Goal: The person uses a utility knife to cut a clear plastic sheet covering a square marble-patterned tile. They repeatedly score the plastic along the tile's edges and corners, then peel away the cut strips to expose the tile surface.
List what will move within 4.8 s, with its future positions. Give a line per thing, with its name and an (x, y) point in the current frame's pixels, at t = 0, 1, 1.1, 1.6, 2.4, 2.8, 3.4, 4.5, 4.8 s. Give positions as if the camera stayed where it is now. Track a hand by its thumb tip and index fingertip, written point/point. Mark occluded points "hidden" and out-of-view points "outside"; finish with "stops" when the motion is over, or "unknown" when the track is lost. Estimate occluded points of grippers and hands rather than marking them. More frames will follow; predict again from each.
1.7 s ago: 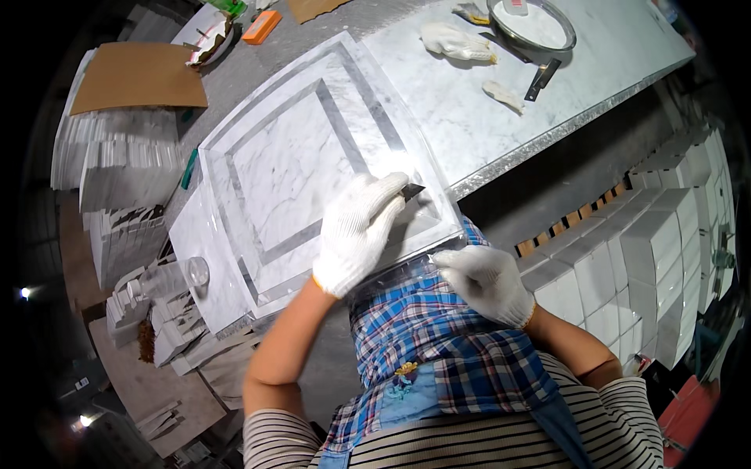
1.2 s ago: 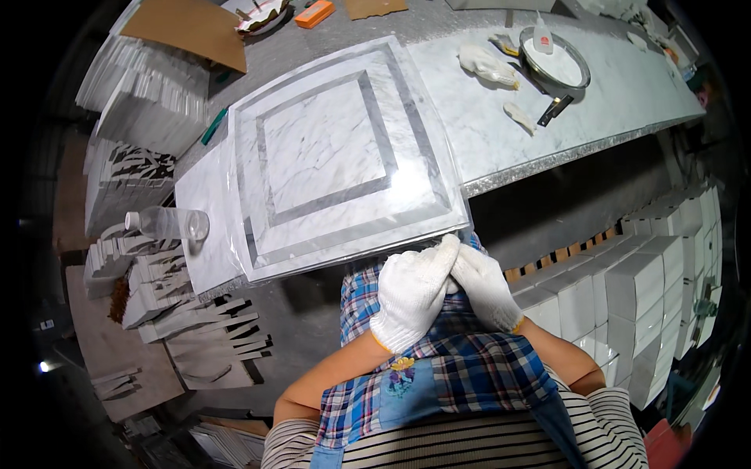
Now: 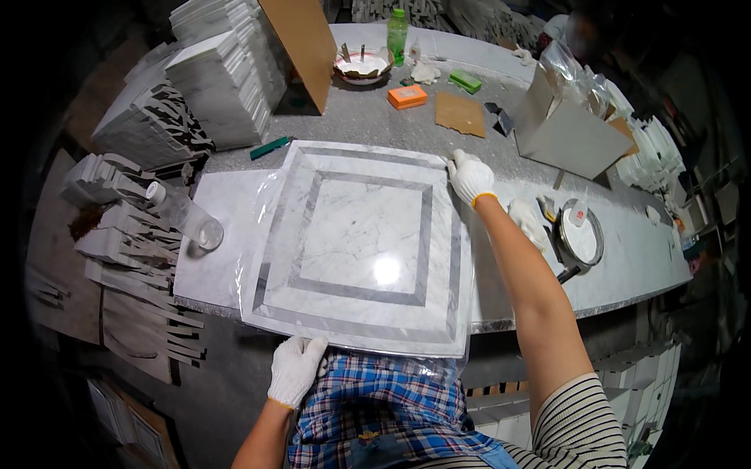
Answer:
square marble tile with grey borders: (364, 237) (378, 232) (377, 230) (385, 221) (395, 219) stops
utility knife blade: (446, 162) (492, 208) (493, 210) (468, 243) (408, 315) (374, 332) (379, 329) (377, 333) (375, 334)
left hand: (323, 338)/(320, 358) (291, 283)/(289, 296) (287, 272)/(287, 286) (294, 229)/(292, 239) (340, 341)/(334, 351) (368, 356)/(370, 351) (373, 355)/(370, 349) stops
right hand: (448, 161)/(456, 159) (497, 217)/(499, 217) (498, 220)/(500, 221) (505, 227)/(512, 228) (414, 329)/(414, 310) (393, 332)/(382, 320) (401, 327)/(380, 318) (406, 326)/(371, 325) (404, 325)/(370, 324)

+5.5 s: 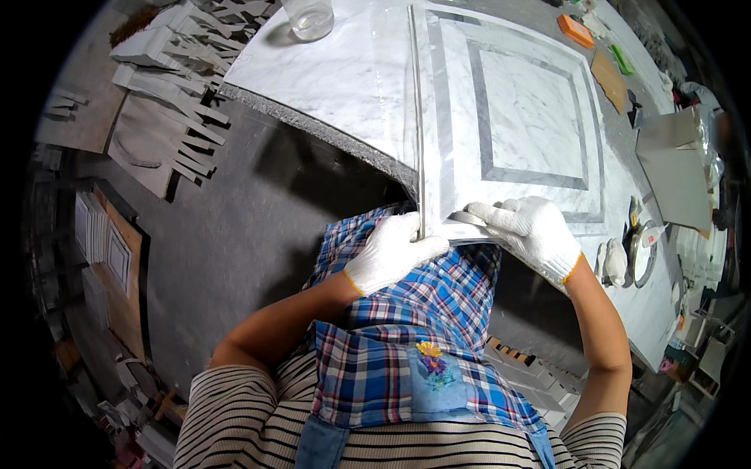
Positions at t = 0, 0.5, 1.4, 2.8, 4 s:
square marble tile with grey borders: (533, 117) (533, 118) (531, 116) (522, 119) (478, 118)
utility knife blade: (467, 218) (464, 217) (462, 218) (507, 238) (587, 249)
left hand: (442, 243)/(442, 233) (445, 244)/(441, 234) (444, 243)/(439, 237) (421, 254)/(420, 265) (333, 171)/(345, 182)
right hand: (495, 230)/(475, 208) (489, 229)/(470, 205) (490, 228)/(465, 207) (509, 266)/(519, 245) (585, 268)/(583, 266)

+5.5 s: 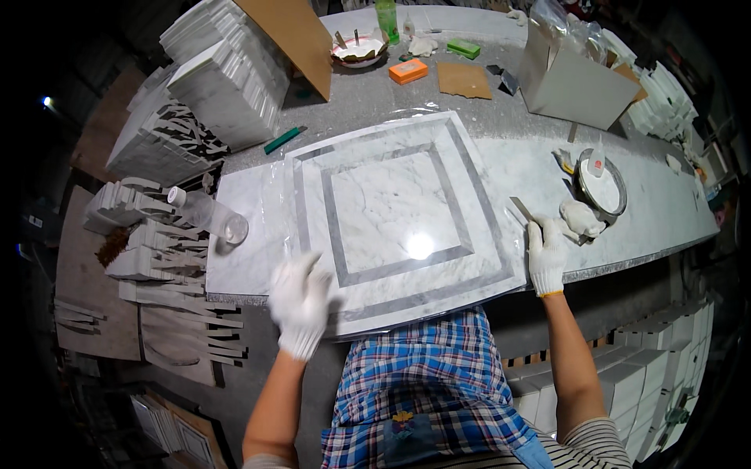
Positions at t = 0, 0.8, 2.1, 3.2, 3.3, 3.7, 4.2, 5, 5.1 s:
square marble tile with grey borders: (391, 211) (391, 211) (391, 211) (395, 220) (407, 217) (418, 212) (422, 213) (417, 208) (416, 208)
utility knife blade: (523, 211) (584, 214) (573, 197) (534, 229) (552, 227) (532, 267) (446, 333) (494, 267) (499, 258)
left hand: (323, 270)/(315, 259) (515, 378)/(519, 363) (288, 325)/(268, 309) (340, 332)/(352, 347) (362, 338)/(370, 357) (415, 341)/(420, 359) (378, 313)/(370, 333) (322, 211)/(298, 204) (323, 222)/(297, 220)
right hand: (533, 225)/(534, 219) (576, 230)/(572, 224) (567, 218)/(564, 213) (536, 249)/(528, 246) (553, 247)/(545, 242) (531, 289)/(527, 280) (459, 344)/(456, 334) (506, 284)/(506, 282) (510, 273)/(511, 273)

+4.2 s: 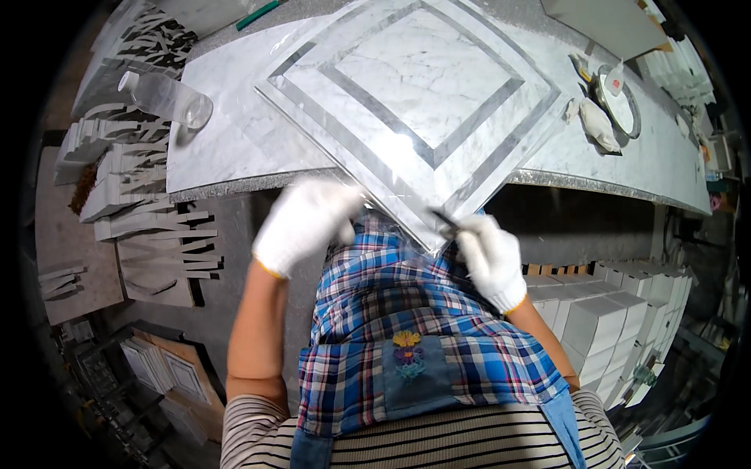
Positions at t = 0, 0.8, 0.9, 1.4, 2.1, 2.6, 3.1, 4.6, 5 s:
square marble tile with grey borders: (422, 75) (416, 74) (415, 74) (433, 71) (431, 65) (438, 71) (436, 72) stops
utility knife blade: (445, 220) (501, 151) (506, 143) (536, 73) (541, 115) (615, 115) (606, 113) (404, 168) (386, 178)
left hand: (365, 192)/(354, 219) (297, 84)/(270, 80) (298, 95)/(268, 97) (329, 174)/(318, 188) (327, 173)/(360, 184) (337, 184)/(346, 196) (334, 186)/(344, 197) (352, 183)/(364, 193) (354, 183)/(365, 192)
right hand: (460, 235)/(457, 224) (514, 173)/(513, 171) (518, 162)/(518, 162) (547, 84)/(549, 87) (556, 135)/(558, 129) (621, 129)/(615, 126) (613, 117)/(609, 117) (424, 167)/(420, 172) (405, 178)/(403, 178)

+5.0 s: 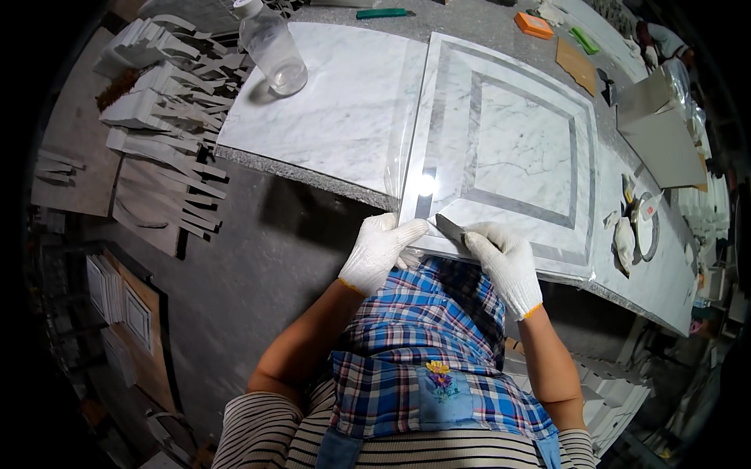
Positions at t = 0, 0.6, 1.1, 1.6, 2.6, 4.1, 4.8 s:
utility knife blade: (452, 230) (449, 226) (452, 220) (469, 217) (636, 246) (499, 224) (452, 230)
left hand: (423, 222)/(425, 233) (424, 221)/(424, 231) (422, 215)/(422, 230) (426, 212)/(423, 231) (400, 197)/(406, 223) (413, 212)/(421, 224) (425, 225)/(427, 226)
right hand: (470, 237)/(465, 236) (465, 239)/(469, 229) (470, 234)/(475, 226) (485, 233)/(489, 223) (642, 254)/(638, 252) (521, 233)/(510, 231) (473, 239)/(471, 234)

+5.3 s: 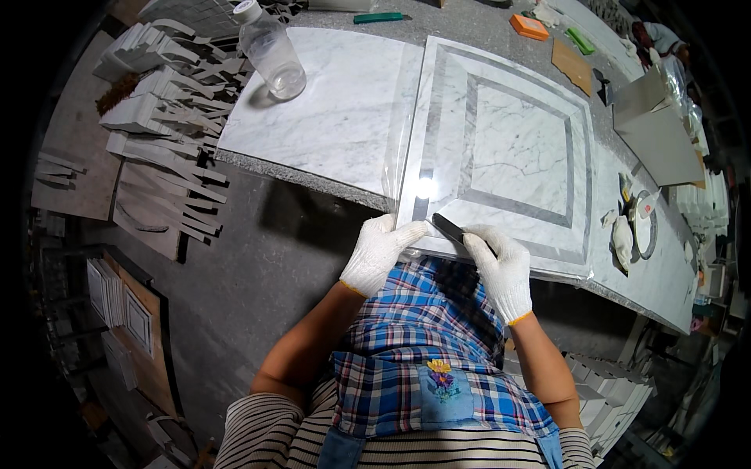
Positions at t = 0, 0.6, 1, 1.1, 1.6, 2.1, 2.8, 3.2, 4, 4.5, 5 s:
utility knife blade: (449, 229) (450, 224) (446, 221) (446, 221) (439, 227) (433, 234) (436, 224) (442, 222) (426, 220) (499, 215) (496, 232)
left hand: (424, 224)/(427, 225) (421, 219)/(425, 225) (424, 213)/(422, 227) (422, 215)/(421, 224) (414, 217)/(420, 231) (412, 218)/(420, 225) (412, 219)/(420, 226) (410, 220)/(420, 226) (410, 221)/(422, 225) (410, 221)/(422, 227) (399, 223)/(404, 230)
right hand: (470, 238)/(469, 231) (469, 239)/(475, 230) (466, 239)/(471, 228) (466, 240)/(471, 227) (459, 248)/(460, 233) (453, 250)/(456, 239) (457, 242)/(460, 230) (459, 241)/(460, 227) (446, 248)/(445, 230) (504, 243)/(511, 225) (642, 205)/(653, 199)

